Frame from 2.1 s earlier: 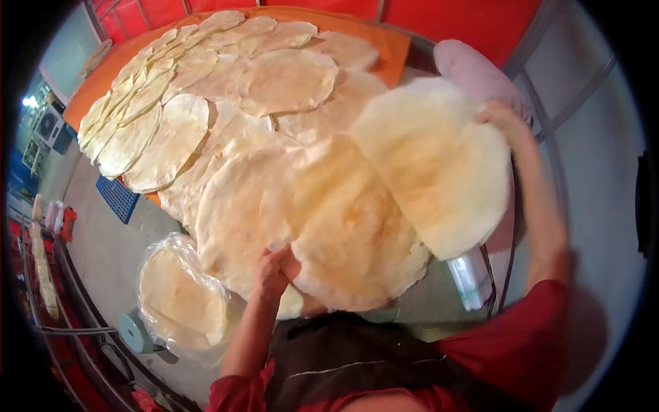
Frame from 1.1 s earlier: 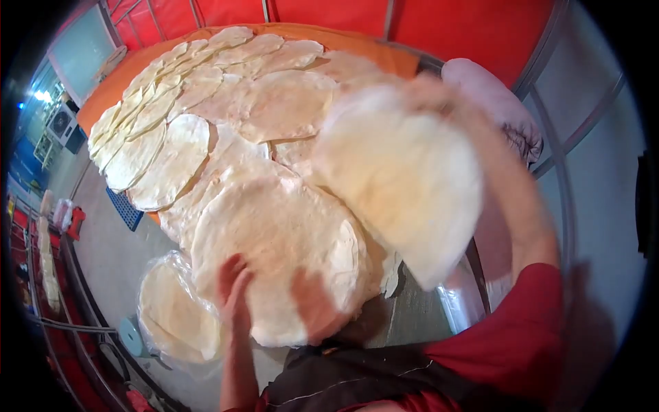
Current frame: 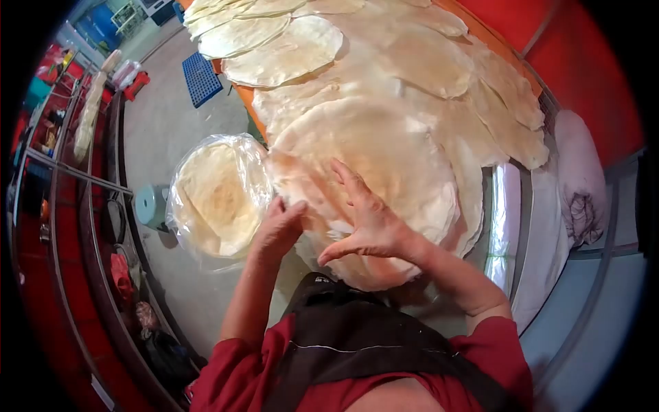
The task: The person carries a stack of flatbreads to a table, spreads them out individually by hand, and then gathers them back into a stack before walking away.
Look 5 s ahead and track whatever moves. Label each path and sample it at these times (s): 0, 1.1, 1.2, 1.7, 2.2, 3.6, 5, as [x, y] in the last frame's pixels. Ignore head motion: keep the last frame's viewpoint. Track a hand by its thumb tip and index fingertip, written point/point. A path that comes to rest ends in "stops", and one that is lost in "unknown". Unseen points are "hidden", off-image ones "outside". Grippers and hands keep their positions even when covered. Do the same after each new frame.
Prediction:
stack of flatbreads: [360, 185] [360, 191] [364, 192] [359, 188] [355, 186] [355, 189] [318, 175]
round flatbread: hidden [342, 214] [345, 214] [503, 153] [549, 121] [502, 158] [487, 157]
left hand: [301, 205]/[303, 194] [321, 235]/[317, 199] [321, 231]/[316, 204] [260, 197]/[264, 191] [262, 199]/[269, 195] [241, 203]/[254, 192] [260, 187]/[265, 161]
right hand: [327, 250]/[341, 157] [354, 235]/[350, 226] [356, 223]/[353, 216] [571, 129]/[568, 123] [621, 127]/[615, 123] [480, 92]/[478, 95] [288, 189]/[289, 171]

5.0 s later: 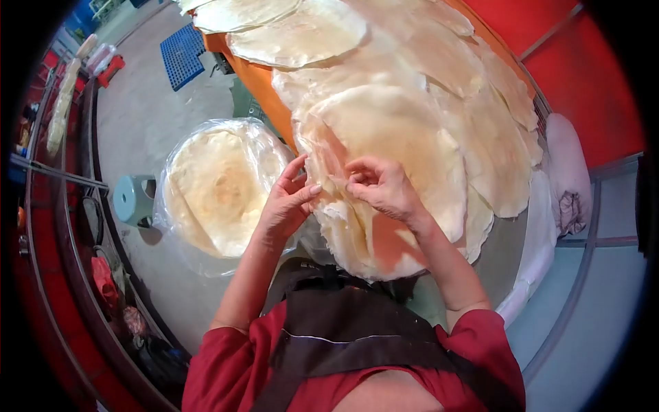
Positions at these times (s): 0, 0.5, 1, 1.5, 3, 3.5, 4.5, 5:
stack of flatbreads: [381, 175] [393, 180] [379, 179] [403, 178] [382, 180] [404, 178] [339, 132] [336, 147]
round flatbread: [366, 185] [385, 184] [521, 202] [519, 245] [519, 245] [519, 245] hidden hidden
round flatbread: hidden hidden hidden hidden [532, 176] [527, 193] stops
round flatbread: hidden hidden hidden hidden hidden [372, 174] [478, 185] [467, 270]
left hand: [316, 187]/[310, 155] [332, 191]/[319, 177] [304, 193]/[307, 189] [344, 202]/[335, 190] [312, 217]/[320, 209] [341, 202]/[329, 187] [262, 78]/[270, 60] [241, 125]/[254, 113]
right hand: [348, 189]/[345, 168] [351, 205]/[350, 191] [565, 231]/[563, 224] [440, 231]/[447, 184] [577, 208]/[576, 207] [387, 220]/[402, 173] [562, 198]/[550, 185] [485, 255]/[494, 249]

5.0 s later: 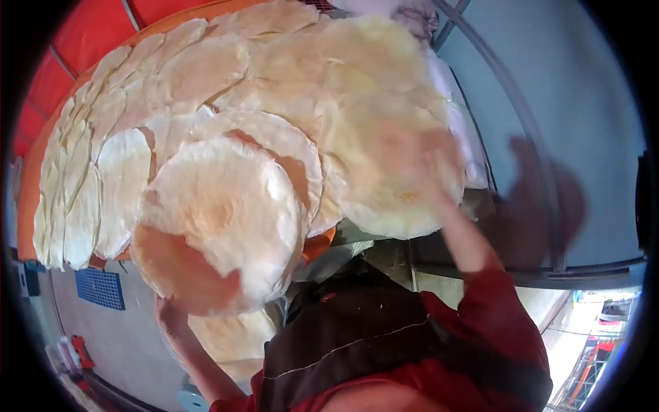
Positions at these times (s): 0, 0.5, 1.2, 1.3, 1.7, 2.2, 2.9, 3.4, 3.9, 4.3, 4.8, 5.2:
stack of flatbreads: [218, 225] [201, 236] [198, 240] [208, 224] [209, 236] [221, 219] [200, 230] [197, 238] [192, 254] [234, 225] [226, 233] [214, 245]
round flatbread: hidden [172, 269] [159, 278] [184, 245] [278, 79] [428, 78] [327, 82] [327, 82] [327, 82] hidden hidden hidden
round flatbread: hidden hidden hidden hidden hidden hidden [198, 238] [198, 245] [235, 159] [456, 144] [444, 160] [444, 160]
left hand: [165, 294]/[161, 277] [160, 268]/[152, 247] [162, 273]/[153, 255] [165, 274]/[158, 261] [165, 289]/[164, 275] [147, 280]/[155, 264] [150, 259]/[150, 241] [160, 272]/[149, 251] [151, 290]/[154, 274] [161, 253]/[163, 243] [173, 270]/[159, 235] [169, 265]/[163, 240]
right hand: [372, 153]/[374, 139] [185, 293]/[174, 236] [185, 283]/[175, 252] [191, 286]/[181, 259] [302, 52]/[301, 48] [462, 87]/[472, 86] [176, 280]/[164, 220] [183, 266]/[175, 256] [254, 114]/[251, 111] [516, 151]/[516, 150] [215, 263]/[215, 194] [183, 284]/[179, 226]

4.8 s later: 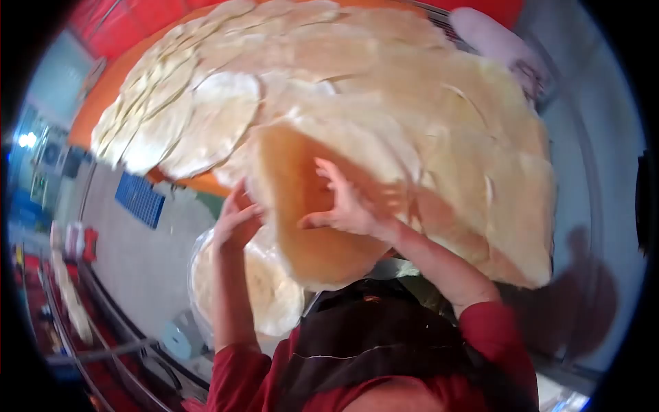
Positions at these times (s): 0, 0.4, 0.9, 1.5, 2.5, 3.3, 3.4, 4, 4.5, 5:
stack of flatbreads: [324, 201] [311, 205] [325, 198] [301, 204] hidden hidden hidden hidden hidden hidden
round flatbread: hidden [332, 203] [331, 201] [431, 145] [350, 160] stops
round flatbread: hidden hidden hidden [297, 212] [235, 102] [239, 142] stops
round flatbread: hidden hidden hidden hidden [164, 317] [281, 251] [279, 232] outside outside outside
left hand: [256, 211]/[254, 173] [257, 203]/[258, 179] [250, 206]/[256, 195] [234, 242]/[235, 231] [118, 318]/[114, 296] [149, 299]/[125, 257] [151, 242]/[135, 184] [225, 209]/[215, 193] [221, 211]/[213, 199] [225, 288]/[220, 284]
right hand: [308, 221]/[329, 162] [263, 227]/[279, 174] [297, 189]/[302, 189] [490, 65]/[483, 58] [292, 70]/[288, 68] [317, 205]/[278, 199] [338, 167]/[307, 174] [463, 1]/[465, 1] outside [354, 47]/[351, 45]

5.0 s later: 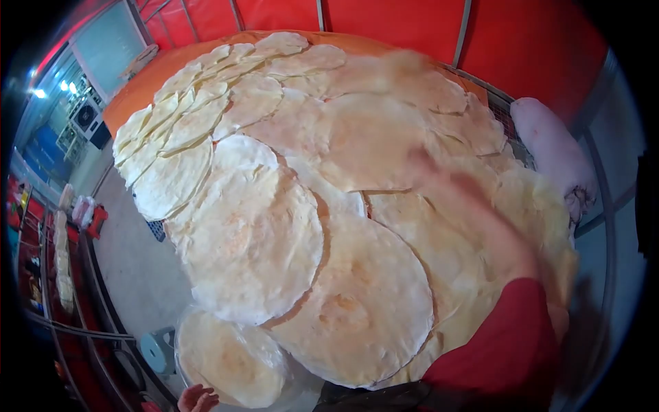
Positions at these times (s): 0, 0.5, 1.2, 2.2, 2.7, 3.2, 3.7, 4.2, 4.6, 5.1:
left hand: [205, 394]/[202, 384] [229, 411]/[221, 403] outside outside [139, 376]/[140, 379] [83, 250]/[84, 249] [91, 277]/[92, 280] [76, 202]/[76, 204] [84, 216]/[84, 219] [76, 174]/[76, 175]
right hand: [401, 151]/[399, 144] [337, 327]/[325, 318] [219, 398]/[216, 392] [130, 330]/[133, 324] [126, 267]/[128, 264] [133, 237]/[137, 234] [100, 185]/[102, 185] [111, 173]/[114, 172] [90, 154]/[91, 154] [105, 149]/[107, 148]

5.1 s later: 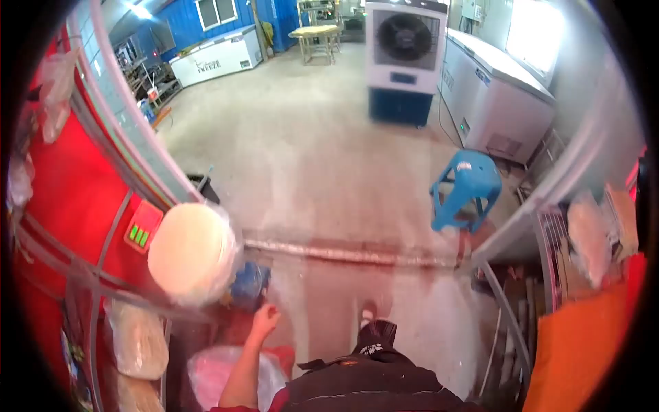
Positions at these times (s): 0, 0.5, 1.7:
left hand: [278, 316]/[275, 310] [278, 317]/[275, 323] [253, 131]/[251, 137]
right hand: [441, 396]/[446, 397] [362, 139]/[363, 139] [274, 67]/[274, 67]

